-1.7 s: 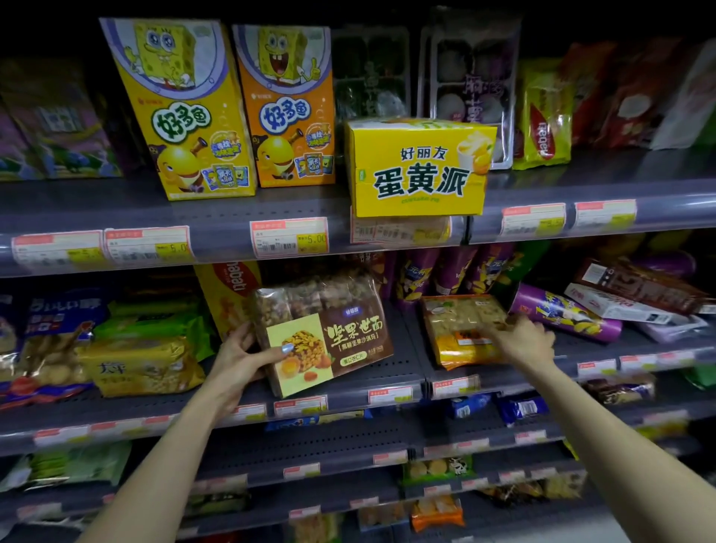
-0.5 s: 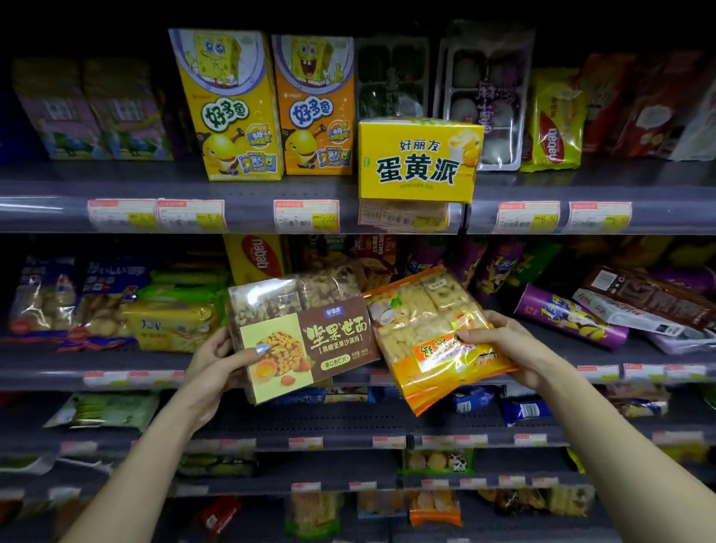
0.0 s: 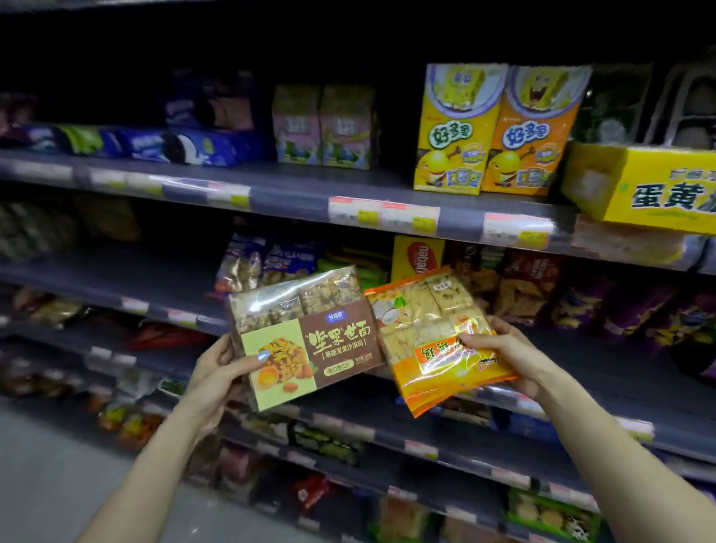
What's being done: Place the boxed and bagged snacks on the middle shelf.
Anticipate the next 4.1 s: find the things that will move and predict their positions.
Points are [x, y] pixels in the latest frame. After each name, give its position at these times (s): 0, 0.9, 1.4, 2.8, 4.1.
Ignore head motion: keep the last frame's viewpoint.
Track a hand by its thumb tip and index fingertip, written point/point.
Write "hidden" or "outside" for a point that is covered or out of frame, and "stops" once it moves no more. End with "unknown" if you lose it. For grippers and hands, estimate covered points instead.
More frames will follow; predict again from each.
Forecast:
brown and green nut snack box: [307, 337] [50, 312] outside outside outside
orange bag of pastry snacks: [436, 339] [182, 283] [128, 260] [86, 246] [78, 239]
left hand: [267, 359]/[262, 336] outside outside outside outside
right hand: [460, 342]/[463, 325] [187, 277]/[202, 264] [127, 251]/[144, 245] [79, 234]/[105, 233] [47, 243]/[99, 239]

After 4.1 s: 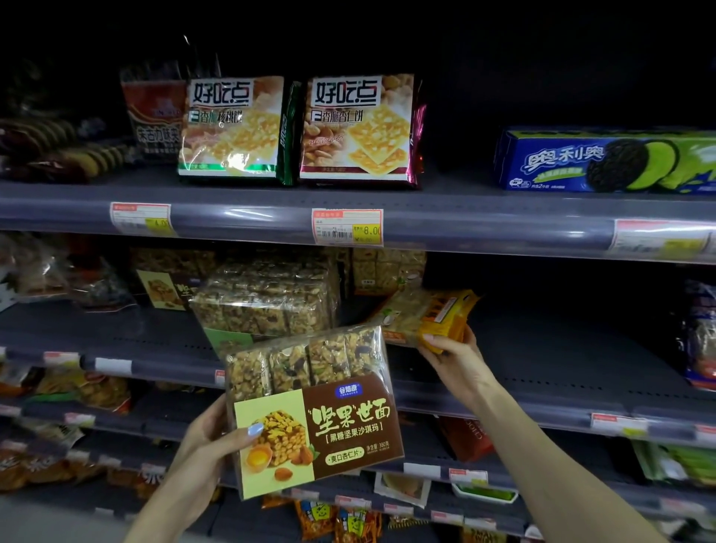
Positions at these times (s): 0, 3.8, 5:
brown and green nut snack box: [314, 411] [193, 384] [165, 309]
orange bag of pastry snacks: [425, 318] [378, 276] [369, 275]
left hand: [259, 437]/[260, 397] [122, 426]/[132, 373] [126, 328]/[127, 294]
right hand: [424, 338]/[445, 311] [381, 319]/[384, 315] [319, 402]/[346, 363]

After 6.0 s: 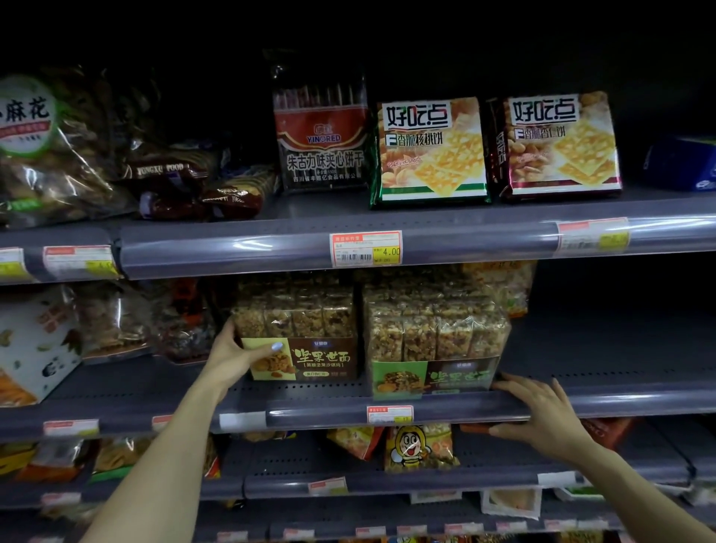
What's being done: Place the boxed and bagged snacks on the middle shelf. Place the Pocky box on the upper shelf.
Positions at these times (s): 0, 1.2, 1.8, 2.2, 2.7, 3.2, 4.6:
brown and green nut snack box: [298, 335] [298, 336] [287, 335] [283, 335] [283, 335] [331, 347] hidden
left hand: [283, 347]/[257, 316] [290, 336]/[234, 280] [274, 332]/[237, 292] [271, 330]/[233, 291] [273, 334]/[216, 291] [378, 384]/[366, 376] outside
right hand: [487, 424]/[490, 378] [483, 424]/[491, 381] [481, 421]/[492, 383] [484, 425]/[492, 385] [487, 423]/[490, 382] [540, 419]/[529, 380] outside

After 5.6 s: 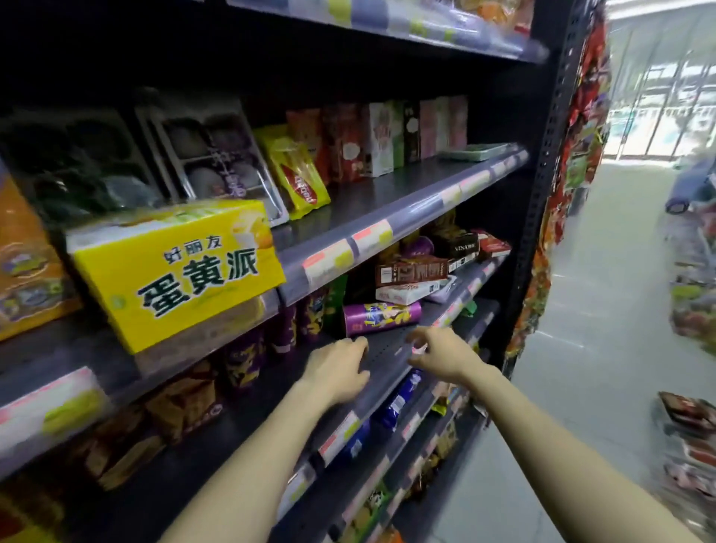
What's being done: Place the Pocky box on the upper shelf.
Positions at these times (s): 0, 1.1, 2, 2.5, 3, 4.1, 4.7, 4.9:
red Pejoy box: [490, 243] [490, 243] [490, 243] [490, 243] [489, 238] [484, 229] [461, 250] [455, 259]
left hand: [368, 366]/[364, 344] [412, 303]/[393, 284] [425, 289]/[381, 271] [426, 281]/[385, 272] [420, 279]/[378, 267] [407, 277]/[378, 264] [397, 267]/[379, 264] [394, 268]/[380, 270]
right hand: [409, 357]/[406, 339] [427, 281]/[419, 253] [454, 264]/[455, 263] [466, 253]/[468, 259] [493, 247]/[505, 250] [487, 240]/[490, 238] [479, 272]/[471, 259] [479, 280]/[466, 265]

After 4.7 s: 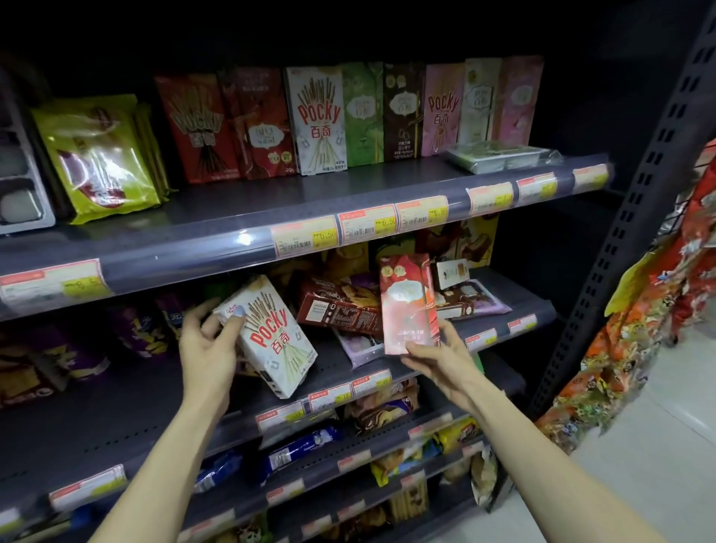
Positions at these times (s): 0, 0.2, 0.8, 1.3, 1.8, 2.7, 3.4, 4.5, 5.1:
white Pocky box: [268, 335] [266, 341] [270, 372] [266, 332] [236, 174] [257, 142] [184, 139] [185, 140] [191, 142]
red Pejoy box: [408, 305] [380, 317] [333, 351] [344, 305] [333, 150] [322, 127] [269, 120] [257, 111] [258, 111]
left hand: [236, 312]/[218, 300] [223, 313]/[217, 308] [228, 328]/[232, 320] [215, 268]/[234, 270] [168, 75]/[189, 85] [253, 140]/[232, 106] [180, 139]/[153, 105] [180, 140]/[155, 105] [194, 160]/[161, 113]
right hand: [404, 349]/[417, 323] [383, 364]/[393, 332] [345, 414]/[348, 361] [355, 369]/[349, 317] [346, 185]/[344, 157] [338, 147]/[338, 132] [286, 144]/[295, 140] [256, 123]/[294, 131] [271, 146]/[287, 151]

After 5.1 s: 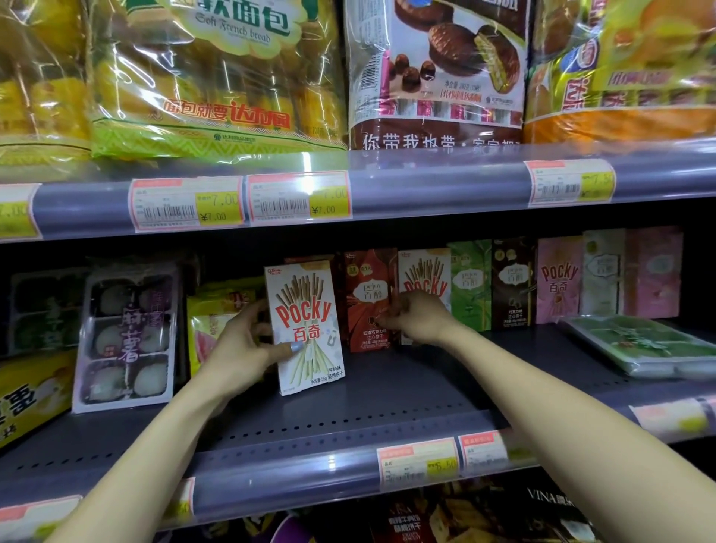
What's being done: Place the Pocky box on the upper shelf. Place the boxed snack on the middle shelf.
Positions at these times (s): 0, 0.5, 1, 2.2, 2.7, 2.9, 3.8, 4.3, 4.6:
white Pocky box: [304, 326] [340, 325] [413, 310] [431, 300] [428, 300] [429, 300] [434, 300] [448, 310] [448, 310]
left hand: [304, 343]/[283, 299] [330, 347]/[319, 304] [407, 327]/[392, 293] [424, 324]/[405, 296] [416, 309]/[400, 295] [416, 310]/[401, 295] [428, 320]/[410, 296] [494, 472]/[492, 431] outside/[504, 541]
right hand: [375, 319]/[390, 324] [411, 333]/[420, 326] [442, 335]/[446, 311] [446, 315]/[450, 304] [445, 306]/[447, 307] [445, 303]/[449, 308] [454, 312]/[454, 305] [516, 417]/[511, 397] [547, 511]/[541, 480]

